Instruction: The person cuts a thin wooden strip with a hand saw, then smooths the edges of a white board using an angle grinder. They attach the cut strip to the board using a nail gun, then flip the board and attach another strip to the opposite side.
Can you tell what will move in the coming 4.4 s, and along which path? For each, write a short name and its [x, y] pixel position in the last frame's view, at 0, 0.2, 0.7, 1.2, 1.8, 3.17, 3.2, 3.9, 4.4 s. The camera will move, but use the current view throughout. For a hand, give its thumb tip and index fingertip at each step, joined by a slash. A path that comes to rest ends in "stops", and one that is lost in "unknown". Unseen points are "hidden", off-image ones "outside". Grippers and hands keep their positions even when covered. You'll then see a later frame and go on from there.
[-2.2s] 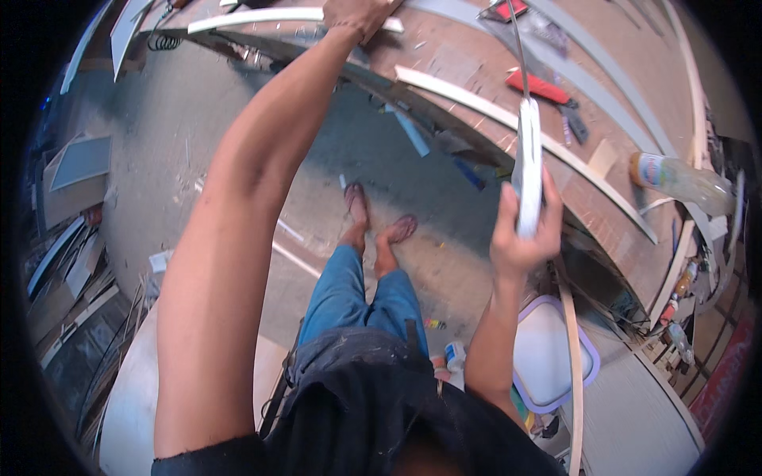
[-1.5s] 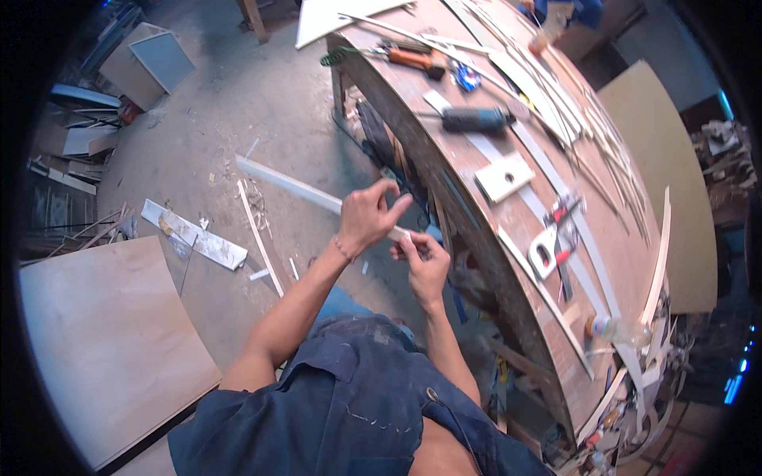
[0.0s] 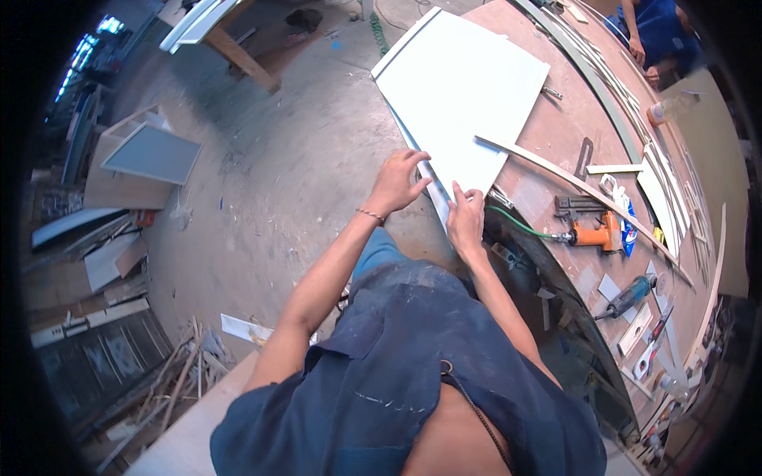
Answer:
thin white wooden strip: [426, 176] [422, 165] [418, 163] [414, 163] [414, 160] [416, 162] [416, 164] [513, 185] [619, 276]
left hand: [427, 182]/[426, 160] [415, 161]/[432, 143] [401, 140]/[416, 137] [373, 93]/[389, 88] [375, 86]/[385, 83] [380, 125]/[410, 105] [384, 141]/[415, 124] [465, 167]/[486, 157] [616, 283]/[620, 268]
right hand: [452, 205]/[455, 184] [443, 206]/[446, 185] [431, 209]/[444, 196] [442, 253]/[462, 247] [445, 255]/[454, 252] [451, 269]/[460, 267] [451, 269]/[460, 267] [553, 315]/[559, 319] [623, 286]/[629, 297]

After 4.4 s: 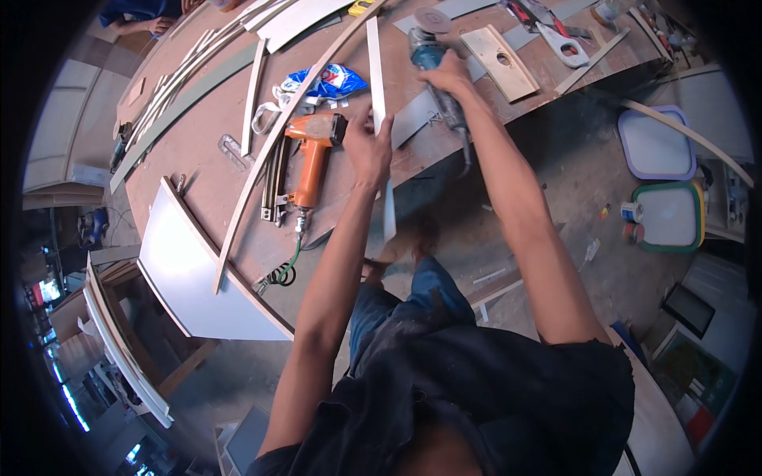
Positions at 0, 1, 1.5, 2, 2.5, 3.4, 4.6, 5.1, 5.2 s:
thin white wooden strip: [380, 113] [414, 126] [414, 126] [400, 135] [404, 138] [401, 136] [399, 132] [393, 122] [393, 122]
teal angle grinder: [437, 74] [470, 280] [463, 291] [454, 282] [449, 268] [450, 264] [450, 263] [491, 260] [493, 252]
left hand: [392, 116]/[374, 102] [430, 336]/[442, 308] [439, 224]/[448, 208] [415, 188]/[431, 179] [422, 188]/[434, 181] [421, 191]/[433, 181] [422, 193]/[436, 179] [478, 319]/[473, 302] [480, 311]/[466, 279]
right hand: [426, 75]/[449, 60] [495, 286]/[513, 273] [500, 279]/[483, 263] [488, 261]/[452, 249] [482, 237]/[441, 236] [482, 233]/[442, 232] [486, 239]/[448, 234] [524, 259]/[493, 240] [513, 247]/[503, 231]

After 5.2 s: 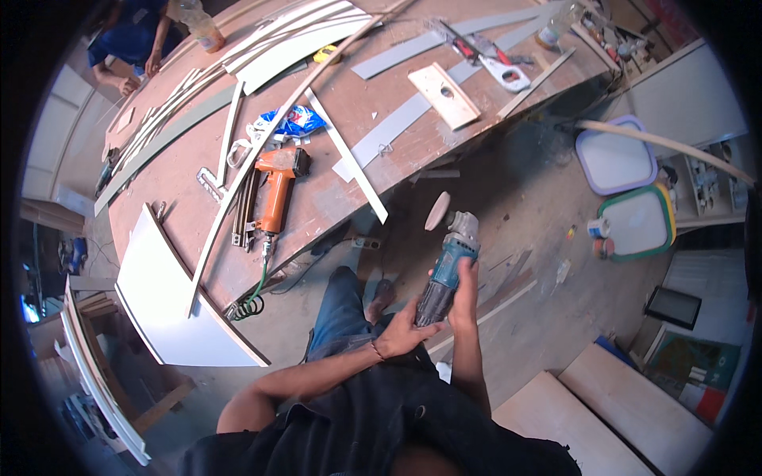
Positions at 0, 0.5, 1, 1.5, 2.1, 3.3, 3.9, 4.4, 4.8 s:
thin white wooden strip: [346, 155] [340, 149] [336, 128] [236, 206] [235, 345] [211, 360] stops
teal angle grinder: [448, 269] [456, 221] [437, 140] [413, 119] [401, 132] stops
left hand: [441, 326]/[426, 298] [401, 211]/[371, 191] [339, 197]/[329, 187] [270, 304]/[254, 298] [212, 371]/[208, 360] [176, 366]/[166, 351] [170, 357]/[166, 349] stops
right hand: [465, 260]/[456, 249] [445, 204]/[463, 206] [420, 129]/[437, 132] [392, 115]/[424, 101] [298, 303]/[284, 268] [275, 360]/[265, 350] [278, 357]/[272, 349] [280, 358]/[274, 349] [278, 357]/[272, 343]

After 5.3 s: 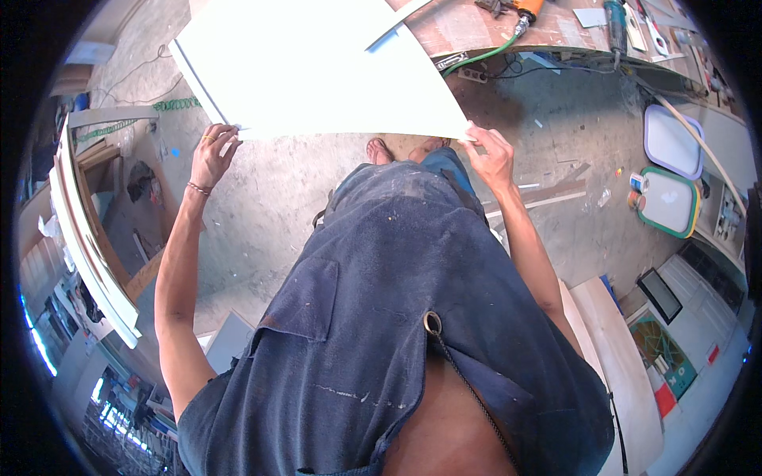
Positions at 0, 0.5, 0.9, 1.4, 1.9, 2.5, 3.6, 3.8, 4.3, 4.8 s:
thin white wooden strip: [351, 127] [345, 124] [340, 131] [334, 128] [341, 149] outside [513, 12] stops
teal angle grinder: [617, 26] [617, 26] [617, 26] [617, 26] [617, 26] [617, 26] [624, 122] [610, 121] [601, 126] [584, 156]
left hand: [238, 142]/[236, 130] [242, 142]/[240, 125] [255, 124]/[236, 130] [256, 125]/[242, 146] [279, 135]/[265, 152] outside [606, 152]/[598, 133] [595, 154]/[589, 134] [589, 154]/[578, 128] [547, 65]/[552, 53]
right hand: [464, 142]/[468, 129] [470, 142]/[476, 129] [484, 141]/[489, 122] [502, 149]/[507, 127] [479, 168]/[475, 152] [596, 53]/[615, 52] [639, 129]/[619, 103] [630, 127]/[626, 124] [614, 124]/[604, 119] [605, 143]/[584, 134]

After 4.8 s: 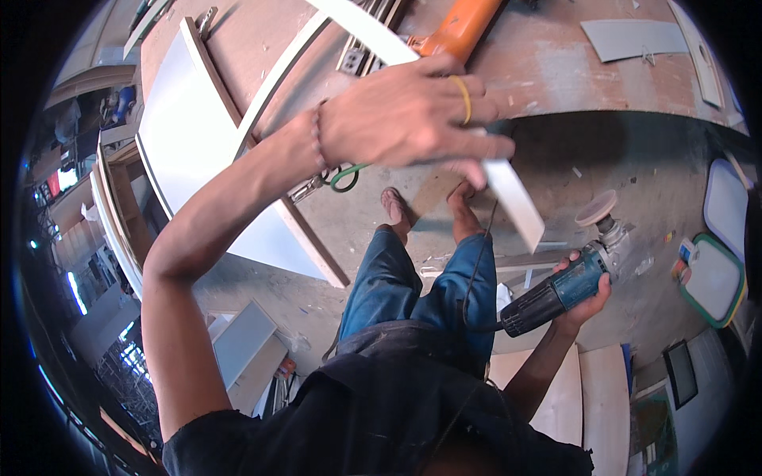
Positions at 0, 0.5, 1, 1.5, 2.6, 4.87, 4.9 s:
thin white wooden strip: [411, 65] [223, 198] [237, 207] [242, 213] [240, 211] [230, 226] [230, 225]
teal angle grinder: [569, 286] [438, 343] [336, 334] [305, 333] [302, 333] [430, 341] [430, 340]
left hand: [466, 184]/[495, 147] [251, 263]/[257, 237] [252, 256]/[260, 249] [255, 259]/[263, 251] [258, 262]/[266, 252] [207, 223]/[187, 205] [211, 228]/[200, 212]
right hand: [608, 278]/[584, 252] [472, 340]/[450, 311] [365, 323]/[337, 307] [328, 324]/[306, 306] [326, 326]/[302, 308] [463, 353]/[439, 318] [463, 350]/[438, 315]

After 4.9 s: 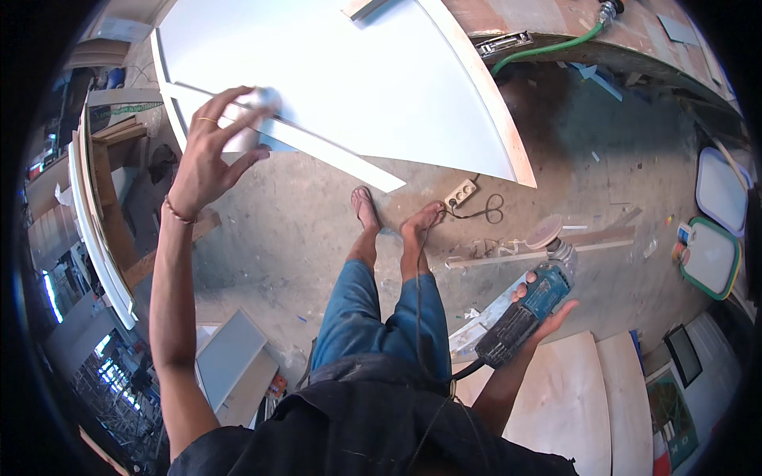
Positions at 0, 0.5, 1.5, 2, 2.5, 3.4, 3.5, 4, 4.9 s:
thin white wooden strip: [286, 132] [344, 128] [360, 139] [357, 132] [356, 130] [367, 128] [368, 128] [368, 130] [402, 140]
left hand: [248, 138]/[245, 97] [339, 143]/[353, 96] [456, 169]/[476, 135] [197, 152]/[193, 124] [202, 148]/[201, 129] [201, 145]/[199, 123] [200, 145]/[196, 122] [198, 151]/[189, 122] [404, 156]/[417, 127]

